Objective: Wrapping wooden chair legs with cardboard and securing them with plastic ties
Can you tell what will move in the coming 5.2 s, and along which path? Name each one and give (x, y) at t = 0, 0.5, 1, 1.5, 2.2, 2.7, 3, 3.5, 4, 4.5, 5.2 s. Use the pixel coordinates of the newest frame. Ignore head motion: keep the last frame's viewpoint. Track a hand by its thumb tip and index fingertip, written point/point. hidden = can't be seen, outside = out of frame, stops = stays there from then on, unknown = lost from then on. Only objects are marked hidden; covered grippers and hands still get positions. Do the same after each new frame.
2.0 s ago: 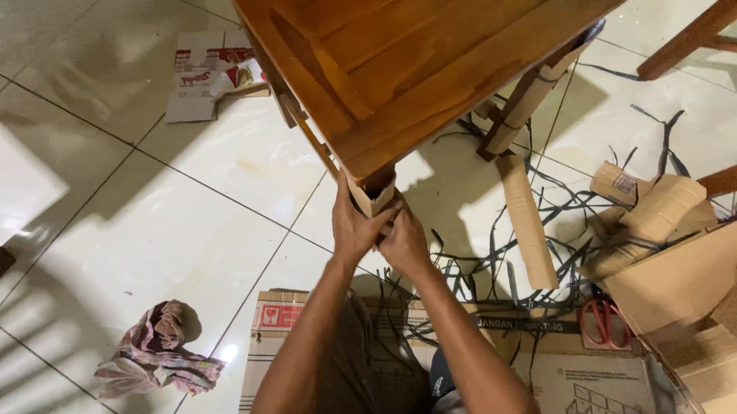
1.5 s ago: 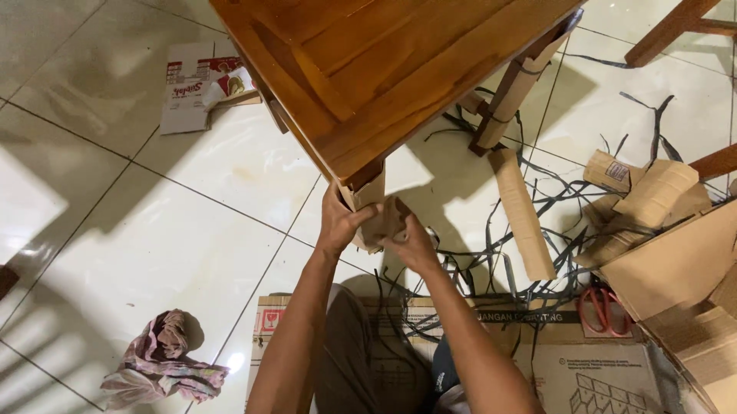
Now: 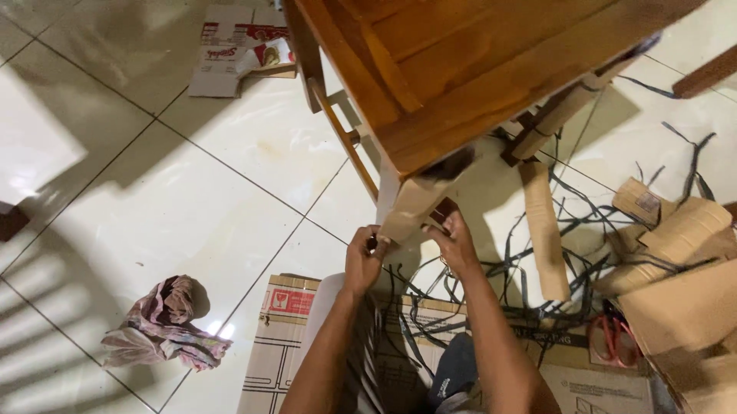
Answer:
brown cardboard piece with blue and orange print: (417, 205) (495, 221) (493, 257) (480, 263) (491, 269) (488, 260) (486, 253) (477, 238) (476, 250) (480, 269) (496, 266)
red-handled scissors: (613, 332) (613, 332) (613, 332) (613, 332) (613, 329) (595, 329) (562, 318) (538, 331) (477, 333) (477, 319) (479, 325)
left hand: (390, 238)/(392, 233) (432, 253)/(433, 250) (431, 274)/(433, 268) (444, 281)/(442, 274) (436, 276)/(445, 302) (453, 272)/(448, 273) (449, 257)/(444, 262) (438, 249)/(441, 257) (442, 263)/(438, 264) (445, 274)/(440, 275) (457, 267)/(473, 252)
right hand: (432, 233)/(443, 210) (469, 270)/(469, 275) (447, 267)/(447, 266) (544, 272)/(549, 274) (608, 346)/(634, 341) (586, 331)/(574, 348) (548, 325)/(544, 316) (532, 327)/(514, 325) (473, 331)/(460, 340) (477, 312)/(457, 322) (476, 312)/(464, 327)

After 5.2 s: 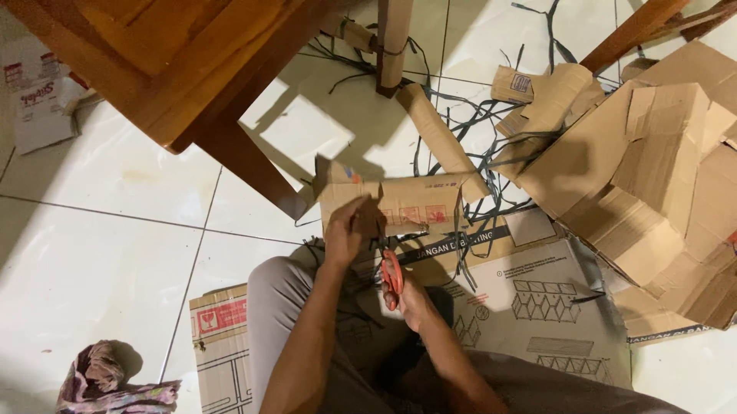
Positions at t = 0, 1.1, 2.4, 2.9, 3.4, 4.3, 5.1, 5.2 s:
brown cardboard piece with blue and orange print: (391, 202) (389, 193) (394, 202) (398, 204) (393, 193) (401, 205) (409, 214) (410, 214)
red-handled scissors: (389, 263) (393, 261) (396, 263) (391, 273) (388, 282) (389, 268) stops
left hand: (357, 218)/(366, 198) (350, 212)/(342, 224) (367, 229)/(350, 221) (359, 216)/(354, 219) (354, 215)/(350, 211) (360, 228)/(349, 226) (368, 227)/(351, 231) (367, 227)/(352, 232)
right hand: (383, 253)/(381, 270) (397, 252)/(381, 264) (391, 252)/(381, 266) (387, 257)/(381, 271) (382, 277)/(372, 287) (382, 255)/(369, 272) stops

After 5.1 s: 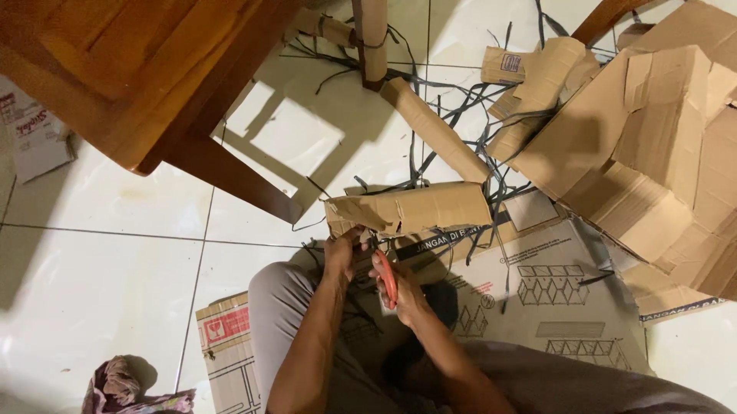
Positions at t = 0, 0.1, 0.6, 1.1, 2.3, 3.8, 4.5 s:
brown cardboard piece with blue and orange print: (405, 210) (406, 211) (398, 188) (401, 174) (402, 176) (282, 185) (245, 190)
red-handled scissors: (383, 270) (384, 272) (393, 279) (410, 253) (410, 268) stops
left hand: (364, 227)/(349, 232) (362, 227)/(349, 233) (348, 219)/(352, 216) (351, 224)/(352, 223) (366, 252)/(377, 244) (267, 245)/(265, 235) (252, 217)/(244, 207)
right hand: (372, 255)/(369, 270) (371, 257)/(369, 272) (381, 280)/(385, 282) (412, 263)/(422, 255) (448, 220)/(455, 208) (352, 222)/(366, 207) (254, 205)/(282, 157)

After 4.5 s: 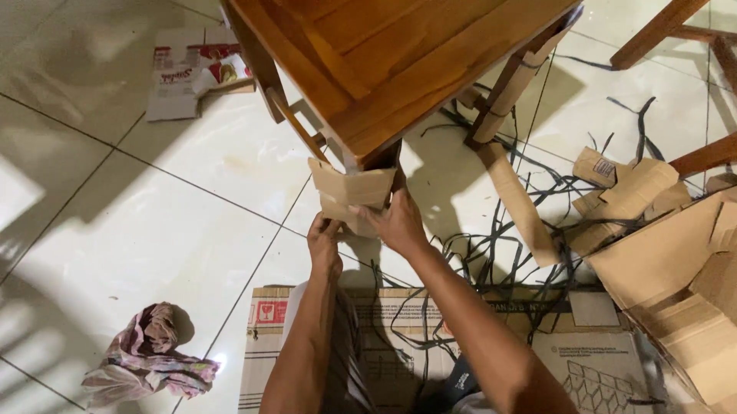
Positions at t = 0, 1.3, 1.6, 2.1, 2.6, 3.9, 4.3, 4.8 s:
brown cardboard piece with blue and orange print: (352, 195) (363, 188) (370, 185) (371, 189) (364, 193) (363, 187) (370, 190) (367, 184)
left hand: (344, 220)/(339, 209) (379, 222)/(330, 199) (375, 222)/(340, 192) (389, 225)/(361, 197) (387, 224)/(351, 193) (365, 216)/(335, 176) (398, 186)/(359, 148) (382, 192)/(370, 160)
right hand: (362, 212)/(397, 179) (339, 196)/(355, 184) (339, 201)/(355, 188) (362, 226)/(365, 197) (365, 226)/(367, 195) (356, 221)/(360, 186) (356, 221)/(358, 184) (357, 219)/(364, 189)

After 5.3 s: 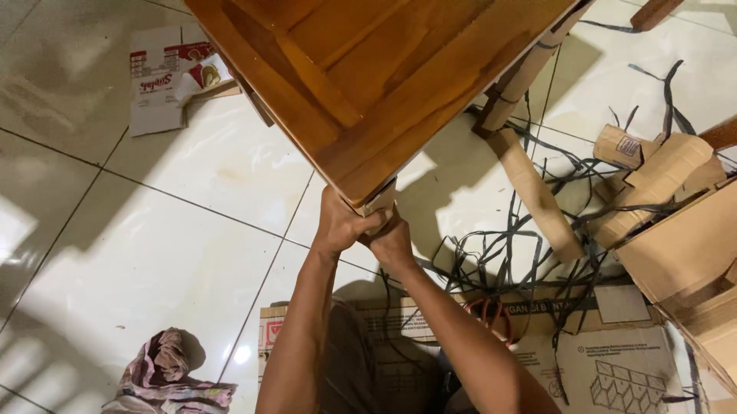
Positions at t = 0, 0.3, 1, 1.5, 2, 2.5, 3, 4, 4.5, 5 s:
brown cardboard piece with blue and orange print: (375, 204) (375, 201) (395, 219) (408, 226) (405, 225) (397, 222) (393, 218) (388, 220) (394, 224) (388, 214)
black plastic tie: hidden hidden hidden (497, 265) (494, 267) (474, 271) (407, 225) (405, 222) (390, 208) (382, 211)
left hand: (383, 215)/(372, 194) (387, 211)/(373, 195) (413, 219)/(395, 192) (417, 217)/(372, 183) (422, 217)/(381, 194) (416, 218)/(378, 191) (418, 214)/(383, 182) (358, 173)/(357, 158) (346, 183)/(350, 169) (323, 206)/(337, 194)
right hand: (354, 227)/(380, 193) (358, 228)/(364, 210) (387, 250)/(399, 221) (493, 269)/(494, 258) (500, 247)/(495, 247) (481, 241)/(479, 221) (407, 172)/(401, 164) (408, 160)/(391, 162) (412, 176)/(402, 166) (414, 214)/(411, 209)

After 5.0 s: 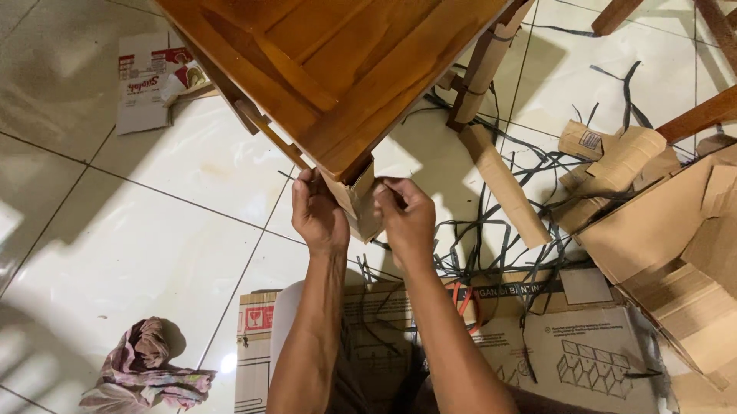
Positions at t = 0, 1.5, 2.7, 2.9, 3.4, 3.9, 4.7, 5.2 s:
black plastic tie: (351, 191) (348, 207) (351, 202) (353, 204) (359, 204) (359, 210) (352, 204) (360, 205)
left hand: (296, 186)/(309, 176) (307, 193)/(316, 207) (348, 207)/(343, 195) (353, 208)/(348, 198) (359, 208)/(353, 199) (355, 216)/(354, 199) (342, 203)/(332, 193) (352, 198)/(332, 196)
right hand: (379, 192)/(378, 188) (355, 215)/(346, 214) (358, 208)/(352, 206) (348, 218)/(354, 204) (368, 205)/(361, 201) (369, 210)/(363, 216) (363, 209)/(357, 211) (370, 214)/(377, 207)

